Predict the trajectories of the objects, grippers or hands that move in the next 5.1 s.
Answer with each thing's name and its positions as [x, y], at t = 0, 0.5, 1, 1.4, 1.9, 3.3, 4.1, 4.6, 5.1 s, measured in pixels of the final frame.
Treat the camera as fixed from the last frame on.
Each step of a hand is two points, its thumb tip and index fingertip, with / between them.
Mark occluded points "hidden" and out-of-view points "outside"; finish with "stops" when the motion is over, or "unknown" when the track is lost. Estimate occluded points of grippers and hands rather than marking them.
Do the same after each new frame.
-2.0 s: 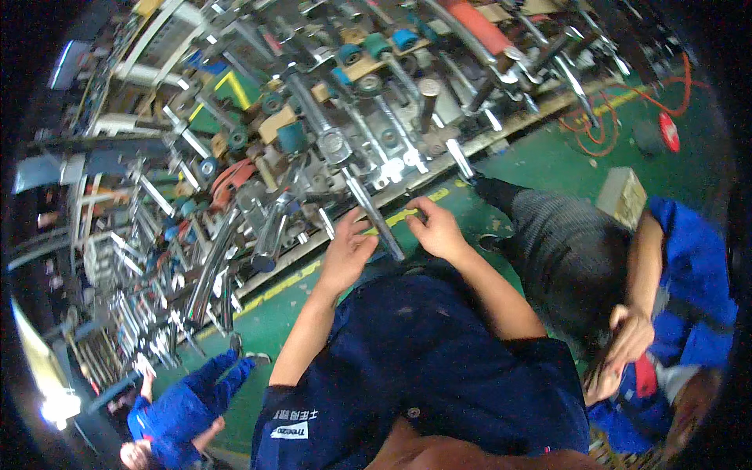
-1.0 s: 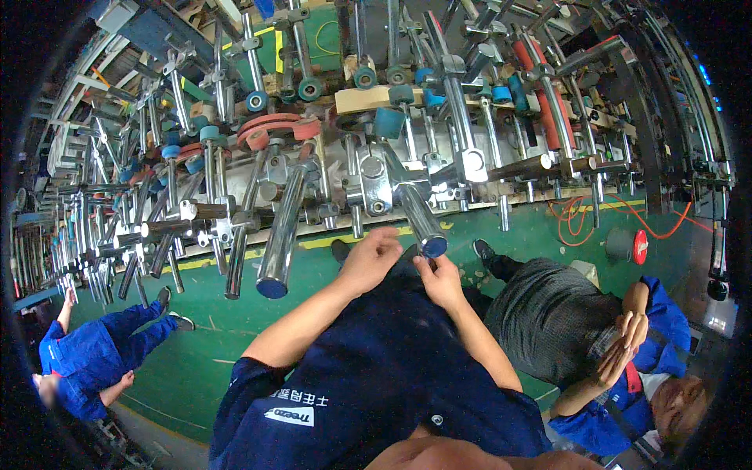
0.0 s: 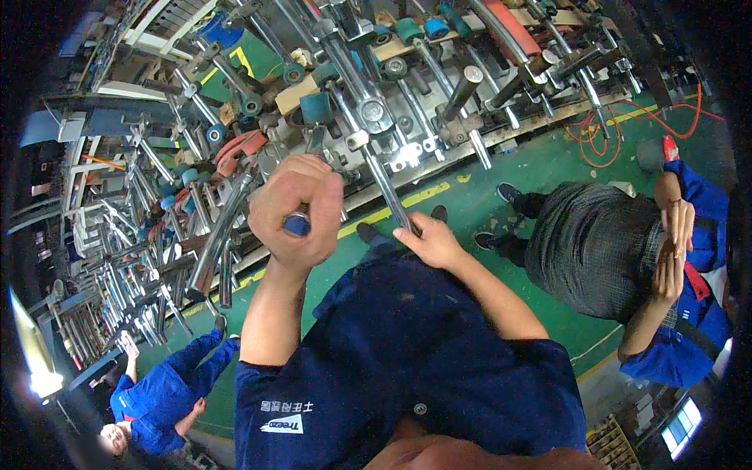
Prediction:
black hex key: hidden [434, 191] [416, 145] [406, 145] [408, 148] [420, 163] hidden hidden [418, 83]
thin chrome rod with small teal roller: [371, 161] [382, 166] [370, 170] [372, 169] [371, 169] [371, 160] [368, 135] [377, 155] [377, 155]
left hand: [336, 176]/[329, 189] [384, 253]/[364, 217] [378, 181]/[395, 187] [375, 180]/[396, 192] [375, 180]/[395, 193] [383, 185]/[403, 196] [387, 180]/[420, 189] [389, 183]/[418, 203] [390, 188]/[416, 204]
right hand: [397, 233]/[408, 227] [438, 205]/[436, 188] [425, 163]/[417, 142] [419, 165]/[410, 145] [418, 158]/[408, 143] [416, 162]/[410, 164] [428, 136]/[428, 125] [428, 118]/[424, 115] [431, 77]/[423, 74]

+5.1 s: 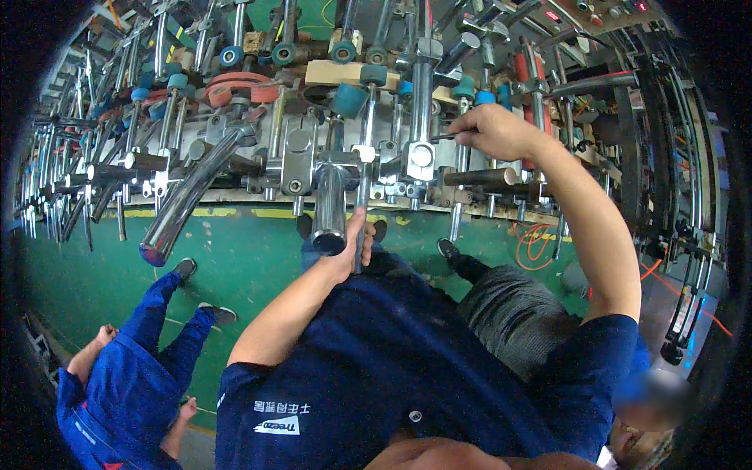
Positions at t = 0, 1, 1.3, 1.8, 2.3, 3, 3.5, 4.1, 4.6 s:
black hex key: [445, 136] hidden hidden [409, 150] stops
left hand: [358, 208]/[372, 232] [358, 216]/[370, 239] [356, 217]/[369, 239] [357, 218]/[370, 239] [356, 221]/[369, 239] [362, 215]/[376, 237] [363, 212]/[376, 235] [374, 235]/[376, 231] [363, 220]/[372, 242]
right hand: [461, 140]/[454, 132] [432, 154]/[436, 152] [432, 158]/[437, 159] [431, 160]/[435, 159] [434, 156]/[421, 149] [437, 158]/[450, 157] [437, 167]/[439, 160] [417, 158]/[410, 153] [427, 173]/[426, 165]

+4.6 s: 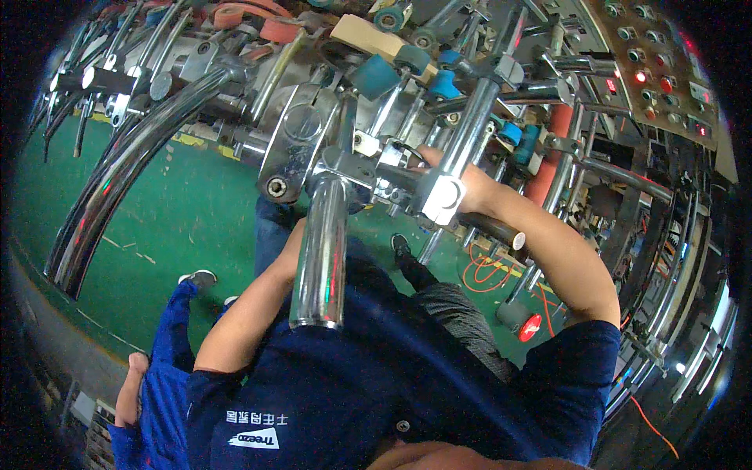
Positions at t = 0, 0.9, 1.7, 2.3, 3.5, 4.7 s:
black hex key: [411, 150] [400, 148] [402, 145] [404, 144] hidden [388, 205]
thin chrome rod with small teal roller: [367, 147] [352, 160] [353, 155] [354, 157] [347, 163] [331, 172]
left hand: [336, 211]/[338, 235] [332, 209]/[336, 234] [333, 200]/[334, 228] [334, 207]/[335, 232] [334, 205]/[337, 223] [358, 126]/[358, 125]
right hand: [422, 182]/[423, 172] [421, 168]/[424, 162] [423, 159]/[429, 152] [423, 156]/[427, 158] [411, 159]/[412, 169] [388, 213]/[380, 201]

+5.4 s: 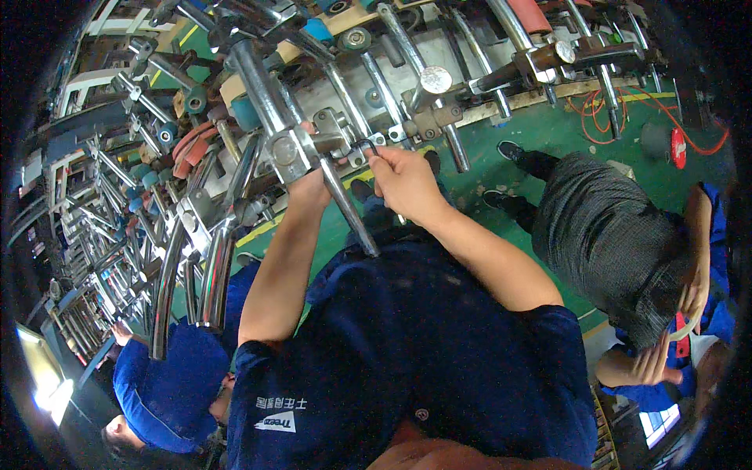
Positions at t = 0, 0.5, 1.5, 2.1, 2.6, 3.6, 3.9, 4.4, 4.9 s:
black hex key: [375, 152] [388, 154] [384, 151] [392, 145] hidden hidden hidden hidden hidden
thin chrome rod with small teal roller: [329, 173] [334, 151] [332, 153] [336, 147] [340, 144] [321, 151] [324, 158] [331, 140] [334, 147]
right hand: [370, 156]/[365, 160] [383, 163]/[382, 155] [382, 155]/[383, 153] [389, 149]/[384, 164] [363, 213]/[369, 210] [344, 223]/[354, 221] [341, 225]/[348, 221] [352, 219]/[357, 214] [359, 212]/[363, 200]

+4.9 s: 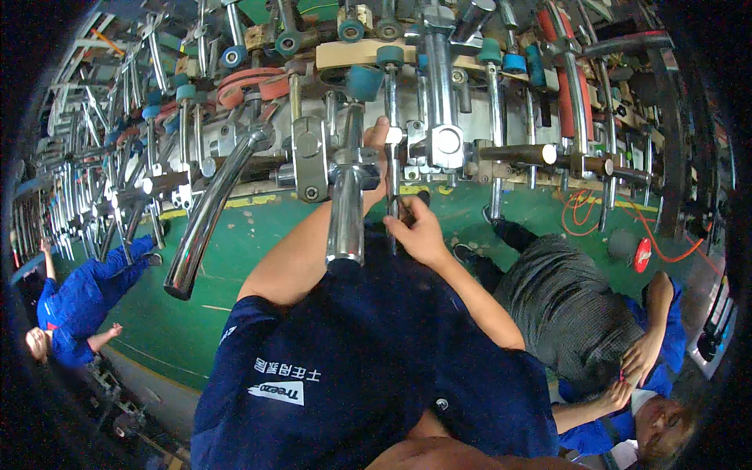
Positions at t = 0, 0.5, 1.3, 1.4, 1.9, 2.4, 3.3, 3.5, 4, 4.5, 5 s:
black hex key: hidden [522, 123] [428, 123] [428, 124] [423, 124] [428, 125] [506, 200] [434, 229] [432, 194] [369, 219] hidden
thin chrome rod with small teal roller: [394, 153] [401, 135] [400, 135] [396, 134] [395, 134] [396, 147] [398, 157] [402, 154] [387, 153] [389, 150] [388, 168]
left hand: [381, 124]/[399, 133] [388, 128]/[413, 136] [402, 145]/[414, 139] [392, 147]/[403, 135] [375, 160]/[385, 146] [388, 153]/[400, 146] [397, 195]/[401, 178] [398, 209]/[406, 205] [385, 197]/[391, 194] [367, 211]/[358, 179] [357, 164]/[362, 142]
right hand: [391, 219]/[397, 210] [553, 150]/[538, 123] [455, 116]/[433, 117] [456, 115]/[432, 117] [460, 115]/[433, 115] [461, 119]/[439, 113] [515, 208]/[513, 193] [438, 241]/[437, 238] [434, 192]/[429, 197] [361, 199]/[364, 204] [383, 207]/[385, 206]

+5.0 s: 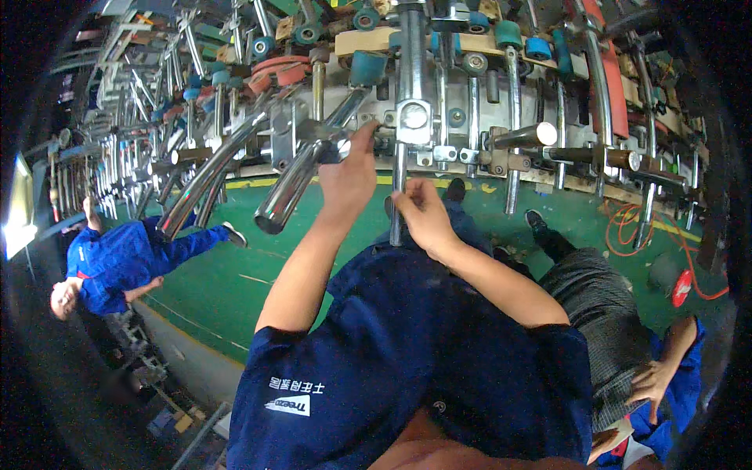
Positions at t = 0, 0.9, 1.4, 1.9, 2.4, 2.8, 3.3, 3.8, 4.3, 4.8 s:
thin chrome rod with small teal roller: [401, 153] [403, 144] [400, 144] [402, 143] [403, 146] [402, 144] [404, 134] stops
left hand: [366, 147]/[371, 126] [373, 137]/[377, 109] [345, 162]/[343, 146] [351, 154]/[349, 145] [368, 139]/[370, 169] [394, 156]/[395, 172] [396, 151]/[397, 163] [398, 147]/[386, 120] [405, 95]/[428, 100] [405, 100]/[428, 103]
right hand: [396, 191]/[399, 190] [388, 203]/[389, 207] [387, 207]/[387, 210] [391, 197]/[389, 207] [413, 176]/[399, 208] [409, 175]/[388, 199] [411, 174]/[398, 209] [407, 174]/[393, 209] [384, 204]/[391, 221] [385, 204]/[397, 217]

